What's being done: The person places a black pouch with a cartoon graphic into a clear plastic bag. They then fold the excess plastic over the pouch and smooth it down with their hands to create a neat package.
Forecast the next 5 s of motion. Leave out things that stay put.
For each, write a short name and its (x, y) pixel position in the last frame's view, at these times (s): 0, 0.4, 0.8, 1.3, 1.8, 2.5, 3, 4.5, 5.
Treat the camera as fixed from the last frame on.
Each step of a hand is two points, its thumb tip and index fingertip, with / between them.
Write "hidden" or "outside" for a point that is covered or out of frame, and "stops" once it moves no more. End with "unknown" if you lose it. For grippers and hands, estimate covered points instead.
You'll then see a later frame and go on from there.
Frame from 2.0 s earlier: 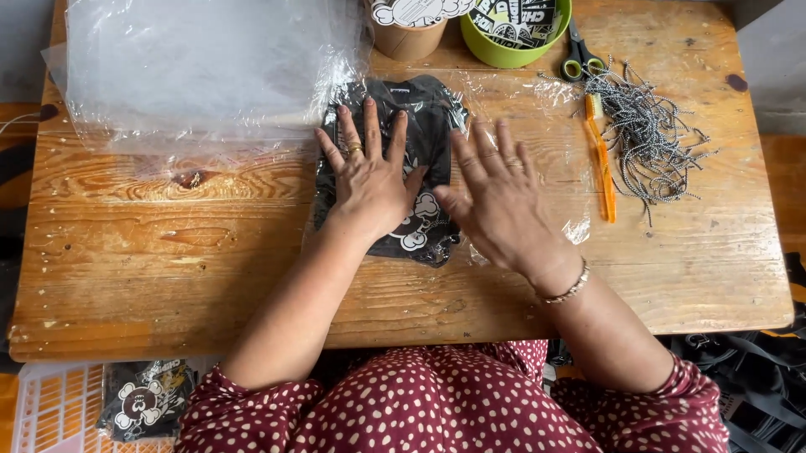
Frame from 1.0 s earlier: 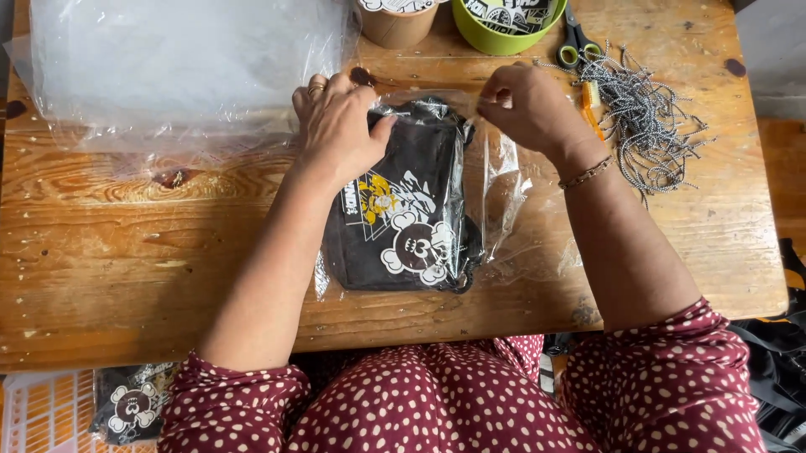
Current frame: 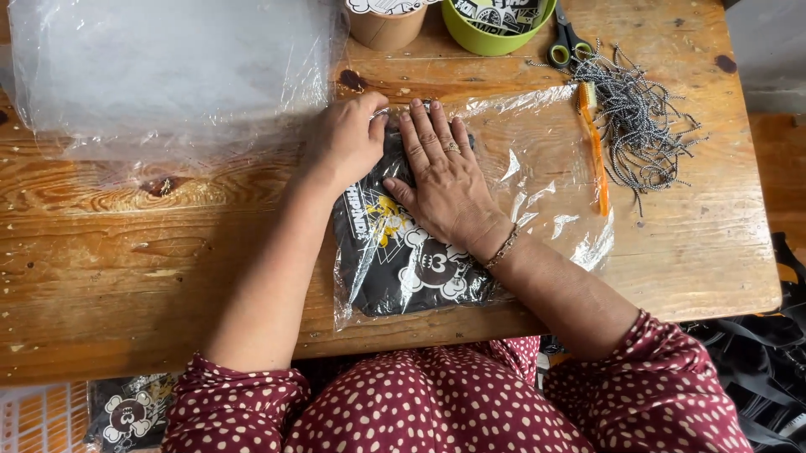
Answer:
black pouch with cartoon graphic: (413, 214) (414, 214) (412, 213) (417, 216) (411, 205) (407, 195) (395, 193) stops
clear plastic bag: (472, 205) (473, 205) (472, 205) (468, 206) (472, 196) (469, 191) (457, 192) (461, 200) (462, 197)
left hand: (381, 120)/(388, 111) (381, 132)/(389, 109) (422, 171)/(392, 120) (425, 181)/(394, 116) (418, 168)/(394, 108) (411, 171)/(399, 130) (442, 206)/(440, 157) (429, 200)/(429, 170) (426, 186)/(418, 129)
right hand: (386, 182)/(402, 116) (389, 186)/(401, 119) (405, 175)/(405, 115) (433, 159)/(468, 109) (418, 188)/(449, 128) (427, 210)/(461, 164) (441, 191)/(465, 149) (453, 233)/(464, 204) (424, 186)/(436, 137)

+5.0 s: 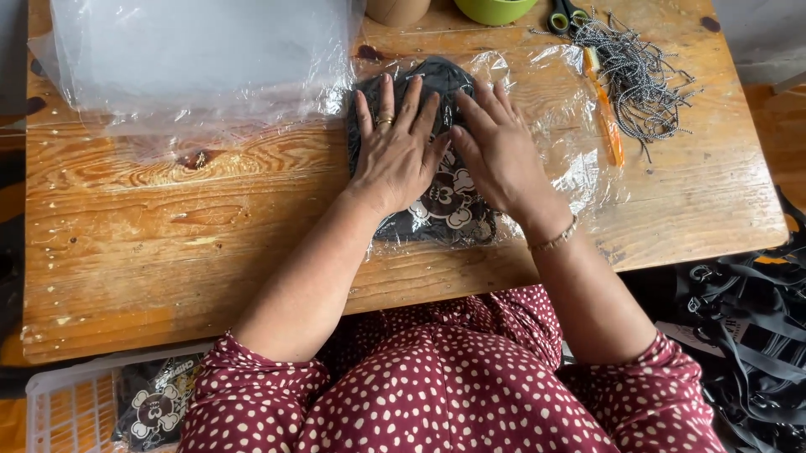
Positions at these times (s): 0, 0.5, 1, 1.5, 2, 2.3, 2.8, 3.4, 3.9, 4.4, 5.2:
black pouch with cartoon graphic: (422, 151) (425, 152) (426, 152) (419, 152) (417, 152) (423, 148) (423, 147) (428, 147) (428, 149) (433, 160) (478, 136)
clear plastic bag: (485, 145) (486, 147) (485, 146) (476, 145) (476, 147) (481, 144) (486, 141) (491, 140) (490, 141) (492, 149) (499, 62)
left hand: (450, 136)/(437, 88) (463, 160)/(453, 106) (466, 163)/(453, 105) (434, 113)/(428, 80) (457, 149)/(447, 97) (464, 162)/(447, 100) (465, 163)/(445, 100) (461, 161)/(442, 108) (442, 100)/(435, 94) (490, 90)/(462, 81) (396, 24)/(379, 21)
right hand: (451, 130)/(458, 87) (486, 84)/(519, 58) (478, 94)/(515, 61) (453, 160)/(482, 106) (434, 199)/(453, 144) (497, 171)/(528, 135) (475, 168)/(494, 119) (458, 138)/(480, 110) (458, 174)/(481, 126) (465, 178)/(483, 125) (599, 102)/(600, 95)

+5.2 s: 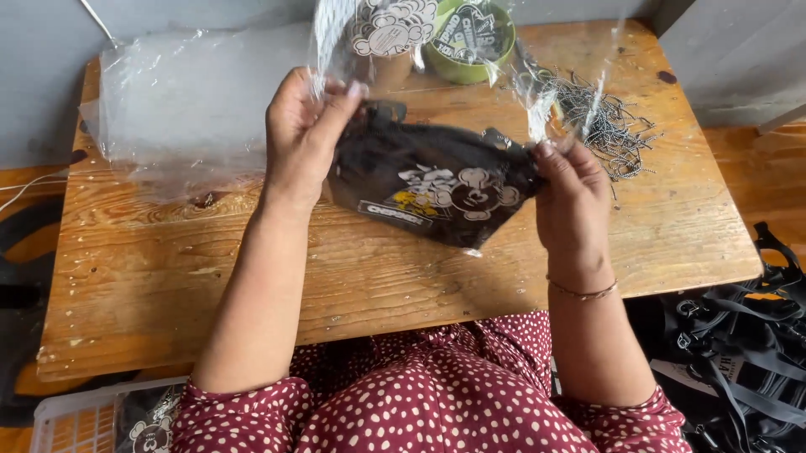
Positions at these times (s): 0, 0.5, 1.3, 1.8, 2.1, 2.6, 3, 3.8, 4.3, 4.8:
black pouch with cartoon graphic: (435, 180) (435, 181) (449, 167) (447, 158) (451, 111) (440, 156) (442, 167) (432, 174) (433, 170) (421, 173)
clear plastic bag: (447, 120) (444, 119) (452, 111) (455, 105) (453, 83) (449, 121) (442, 141) (433, 163) (432, 163) (422, 164)
left hand: (356, 94)/(342, 92) (380, 131)/(372, 126) (389, 157)/(378, 145) (338, 82)/(365, 92) (336, 2)/(365, 37) (355, 138)/(379, 153) (351, 147)/(372, 152) (349, 159)/(355, 163) (350, 148)/(351, 167) (353, 149)/(360, 158)
right hand: (543, 150)/(542, 145) (542, 124)/(538, 132) (532, 148)/(541, 145) (574, 113)/(572, 120) (571, 38)/(573, 45) (531, 169)/(540, 172) (535, 168)/(533, 185) (519, 167)/(515, 183) (481, 115)/(483, 105) (355, 118)/(357, 114)

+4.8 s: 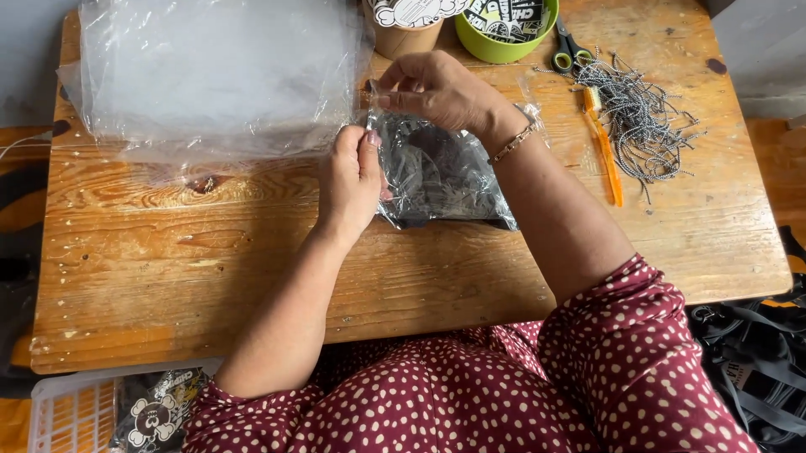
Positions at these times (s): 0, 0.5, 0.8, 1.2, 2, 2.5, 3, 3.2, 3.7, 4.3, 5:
left hand: (373, 137)/(380, 148) (378, 138)/(384, 148) (375, 139)/(383, 146) (386, 201)/(378, 159) (364, 168)/(375, 169) (380, 151)/(371, 172) (367, 152)/(364, 164) (373, 155)/(365, 166) (364, 153)/(356, 132) (452, 141)/(428, 111) (459, 140)/(433, 104)
right hand: (378, 102)/(379, 96) (381, 81)/(385, 68) (370, 98)/(385, 97) (378, 71)/(405, 78) (365, 76)/(407, 96) (377, 57)/(411, 100) (369, 180)/(361, 146) (420, 119)/(426, 90) (416, 146)/(425, 106) (447, 187)/(437, 156) (519, 135)/(525, 142)

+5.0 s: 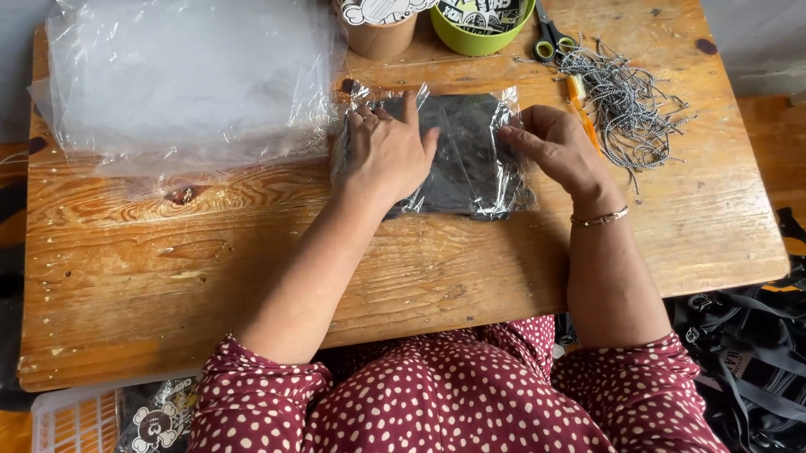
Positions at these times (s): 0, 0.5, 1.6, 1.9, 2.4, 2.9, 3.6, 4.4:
black pouch with cartoon graphic: (437, 155) (431, 159) (426, 157) (433, 157) (427, 156) (431, 142) (492, 124) (450, 152)
clear plastic bag: (437, 152) (433, 154) (427, 154) (433, 157) (427, 156) (432, 142) (488, 118) (447, 151)
left hand: (436, 138)/(409, 102) (459, 147)/(415, 107) (422, 134)/(395, 100) (409, 127)/(388, 98) (401, 128)/(384, 94) (410, 110)/(385, 95) (408, 135)/(409, 132) (391, 172)/(361, 140)
right hand: (497, 129)/(504, 136) (514, 136)/(515, 145) (430, 182)/(418, 145) (461, 138)/(466, 102) (438, 211)/(450, 118) (462, 173)/(454, 162) (537, 67)/(528, 71) (514, 114)/(535, 81)

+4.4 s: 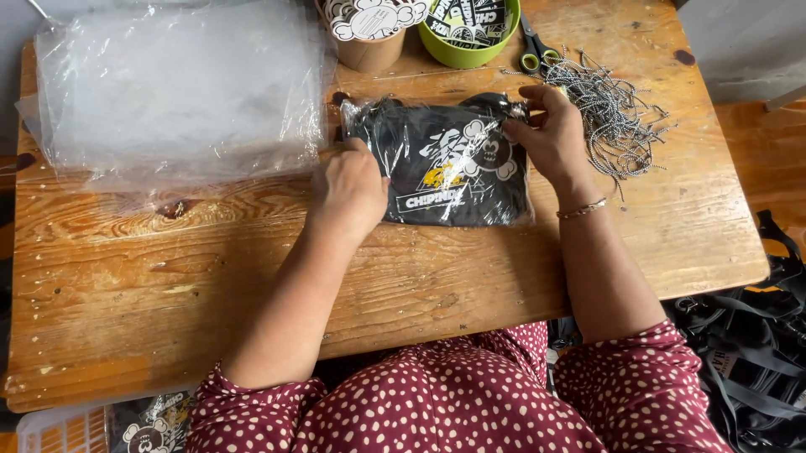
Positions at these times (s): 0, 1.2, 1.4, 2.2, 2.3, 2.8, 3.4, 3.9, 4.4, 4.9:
left hand: (384, 183)/(353, 153) (449, 192)/(418, 118) (450, 191)/(418, 119) (456, 191)/(407, 118) (456, 189)/(406, 119) (455, 194)/(410, 119) (455, 187)/(408, 118) (455, 187)/(406, 120) (483, 156)/(438, 96) (475, 166)/(442, 119)
right hand: (502, 125)/(522, 94) (458, 134)/(467, 99) (454, 138)/(473, 97) (456, 137)/(474, 92) (458, 137)/(474, 92) (446, 139)/(467, 88) (468, 144)/(483, 97) stops

